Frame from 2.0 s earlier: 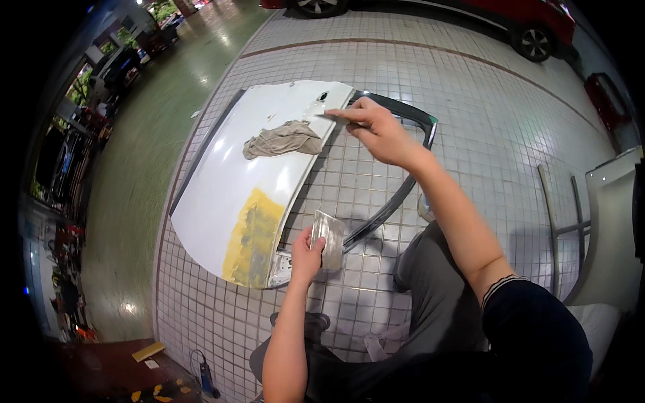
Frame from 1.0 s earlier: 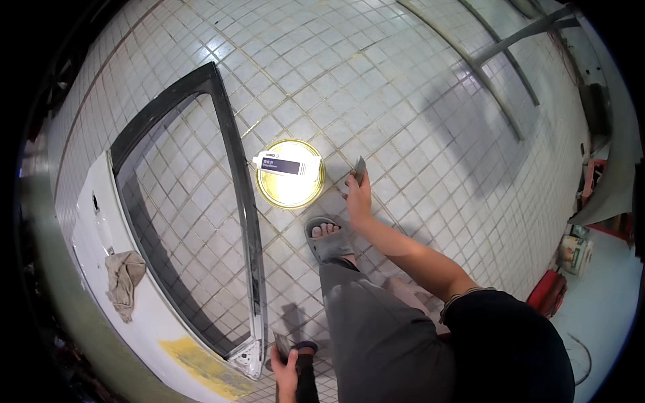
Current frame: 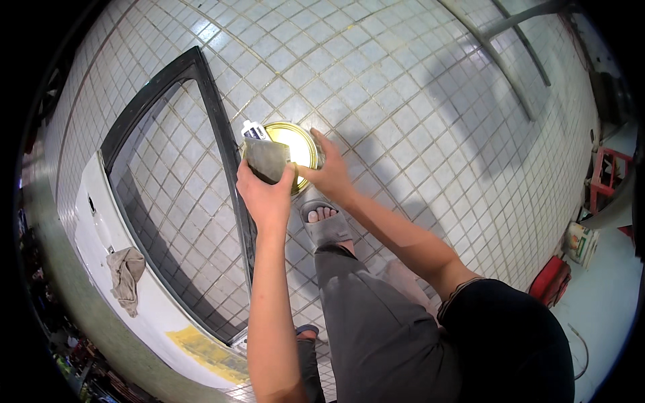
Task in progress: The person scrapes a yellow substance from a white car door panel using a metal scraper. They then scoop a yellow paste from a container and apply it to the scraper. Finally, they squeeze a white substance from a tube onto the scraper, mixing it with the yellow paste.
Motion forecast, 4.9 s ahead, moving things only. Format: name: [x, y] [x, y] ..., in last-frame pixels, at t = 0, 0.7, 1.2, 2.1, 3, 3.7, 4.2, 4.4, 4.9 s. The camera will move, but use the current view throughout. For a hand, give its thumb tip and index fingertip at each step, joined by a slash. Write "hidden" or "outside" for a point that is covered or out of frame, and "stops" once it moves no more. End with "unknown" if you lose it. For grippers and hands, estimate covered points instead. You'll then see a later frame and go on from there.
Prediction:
metal scraper blade: [317, 151] [329, 152] [325, 155] [319, 146] [300, 173] [285, 157] [276, 149] [277, 150] hidden
metal scraper blade: [267, 159] [289, 151] [276, 159] [263, 210] [287, 251] [285, 248] stops
round gold can lid: [288, 153] [286, 150] [280, 155] [265, 199] [280, 243] stops
white and purple hardener tube: [255, 133] [258, 136] [248, 142] [223, 192] [252, 243] stops
left hand: [286, 167]/[247, 161] [313, 169]/[258, 155] [307, 174]/[257, 161] [303, 216]/[242, 197] [310, 249]/[267, 245] [311, 250]/[266, 244] [314, 247]/[269, 242] [311, 245]/[262, 239] [312, 248]/[263, 242]
right hand: [298, 162]/[319, 128] [339, 144]/[320, 150] [338, 143]/[318, 153] [316, 159]/[325, 139] [317, 181]/[302, 177] [277, 166]/[278, 163] [281, 172]/[282, 172] [281, 172]/[283, 173] [281, 167]/[283, 166]

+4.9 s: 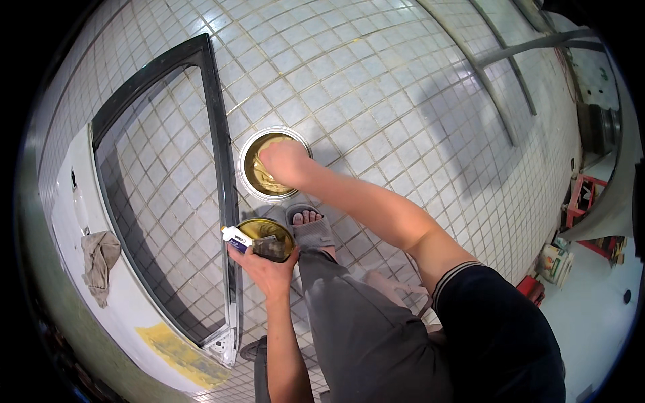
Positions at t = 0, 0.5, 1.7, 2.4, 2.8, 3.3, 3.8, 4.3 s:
metal scraper blade: hidden hidden [283, 165] [337, 140] [333, 144] [312, 163] outside hidden
metal scraper blade: [268, 246] [266, 249] [264, 241] [285, 163] [287, 166] [232, 219] outside outside
round gold can lid: [263, 240] [261, 243] [260, 232] [281, 158] [282, 158] [272, 168] stops
white and purple hardener tube: [238, 240] [235, 243] [232, 232] [254, 144] [257, 144] [261, 156] stops
left hand: [296, 250]/[248, 239] [293, 252]/[244, 243] [292, 244]/[244, 233] [299, 188]/[261, 159] [305, 188]/[263, 160] [260, 221]/[219, 221] outside outside
right hand: [272, 166]/[274, 166] [268, 162]/[270, 163] [316, 172]/[299, 166] [344, 150]/[349, 138] [339, 153]/[345, 143] [306, 177]/[319, 155] outside unknown

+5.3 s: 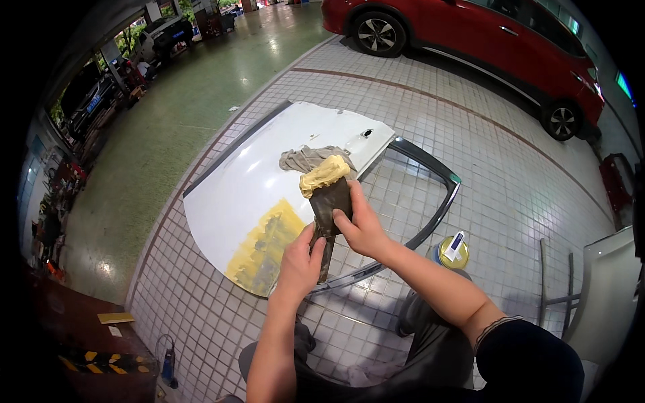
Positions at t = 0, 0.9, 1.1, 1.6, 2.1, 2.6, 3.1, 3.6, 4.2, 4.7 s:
metal scraper blade: [331, 201] [325, 215] [335, 205] [333, 214] [359, 180] [341, 200] [345, 198] [337, 207] [332, 206] [338, 201]
metal scraper blade: [324, 257] [324, 270] [309, 247] [270, 215] [295, 224] [308, 226] [311, 226] [311, 231] [301, 230] [306, 229]
left hand: [323, 240]/[320, 223] [321, 245]/[320, 239] [298, 240]/[293, 227] [260, 224]/[252, 216] [277, 218]/[290, 219] [292, 225]/[301, 227] [290, 227]/[297, 228] [290, 234]/[295, 234] [280, 238]/[287, 241] [284, 230]/[289, 236]
right hand: [336, 212]/[339, 187] [330, 226]/[332, 203] [336, 214]/[339, 191] [337, 221]/[337, 198] [361, 194]/[360, 170] [363, 209]/[341, 205] [351, 217]/[334, 197] [346, 221]/[327, 207] [348, 214]/[326, 203] [353, 222]/[332, 205]

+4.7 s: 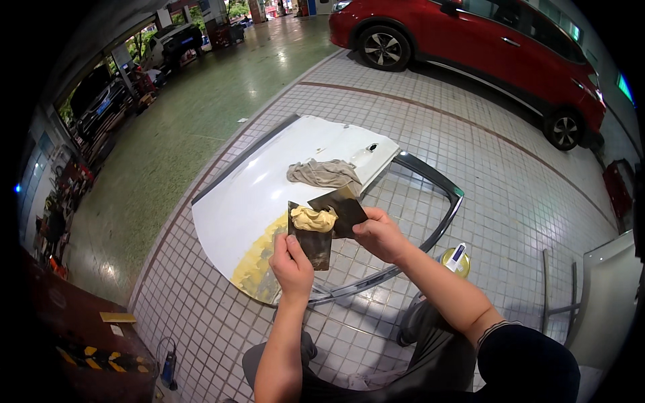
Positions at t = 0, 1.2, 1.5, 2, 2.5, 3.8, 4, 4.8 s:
metal scraper blade: [341, 212] [336, 222] [328, 242] [329, 240] [332, 239] [345, 206] [338, 217] [337, 214]
metal scraper blade: [310, 237] [294, 232] [276, 226] [296, 232] [306, 231] [316, 240] stops
left hand: [290, 237]/[294, 243] [276, 238]/[282, 238] [268, 239]/[267, 231] [295, 248]/[288, 234] [303, 243]/[300, 233] [298, 239]/[300, 237] [297, 241]/[299, 238] [292, 238]/[297, 239]
right hand: [354, 231]/[335, 216] [351, 236]/[330, 222] [348, 247]/[321, 245] [346, 248]/[320, 247] [349, 244]/[319, 240] [355, 225]/[338, 207] [347, 233]/[330, 220] [350, 232]/[333, 220]

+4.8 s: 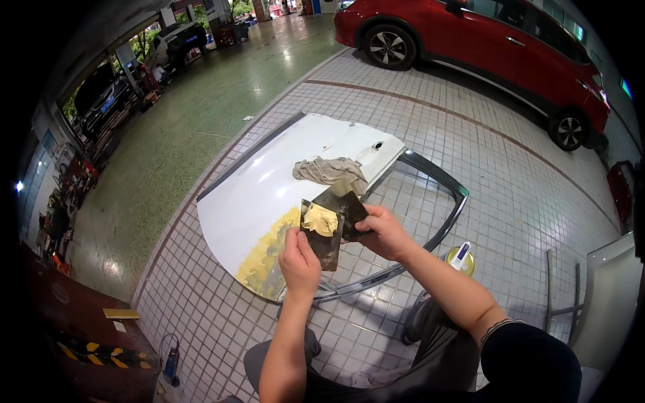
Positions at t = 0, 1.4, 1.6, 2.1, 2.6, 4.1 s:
metal scraper blade: [345, 210] [357, 195] [381, 183] [366, 202] [361, 221] [339, 210]
metal scraper blade: [321, 236] [291, 235] [296, 236] [312, 236] [323, 239] [317, 233]
left hand: [300, 234]/[304, 234] [272, 237]/[280, 237] [276, 238]/[285, 239] [289, 235]/[298, 237] [298, 237]/[306, 238] [295, 232]/[301, 235]
right hand: [357, 228]/[341, 216] [367, 194]/[362, 197] [371, 197]/[381, 209] [360, 212]/[376, 230] [350, 232]/[374, 245] [349, 227]/[342, 226]

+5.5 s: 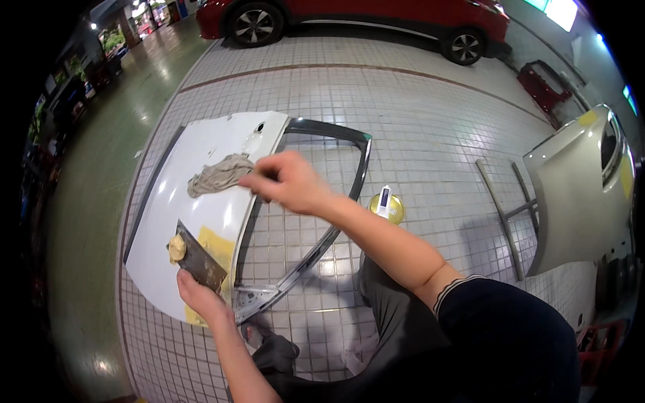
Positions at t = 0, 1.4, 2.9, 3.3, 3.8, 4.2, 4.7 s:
metal scraper blade: [198, 258] [232, 246] [191, 240] [193, 238] stops
white and purple hardener tube: [384, 203] [384, 199] [230, 263] [241, 270] [231, 269] [233, 265] [232, 263]
left hand: [182, 270]/[189, 261] [214, 248]/[224, 245] [179, 256]/[187, 249] [188, 259]/[194, 251] [190, 268]/[203, 264] [219, 255]/[222, 265] [218, 256]/[221, 266]
right hand: [250, 179]/[262, 188] [384, 206]/[389, 198] [219, 248]/[218, 235] [222, 252]/[222, 243] [219, 252]/[224, 249] [223, 243]/[228, 244] [223, 246]/[226, 246]

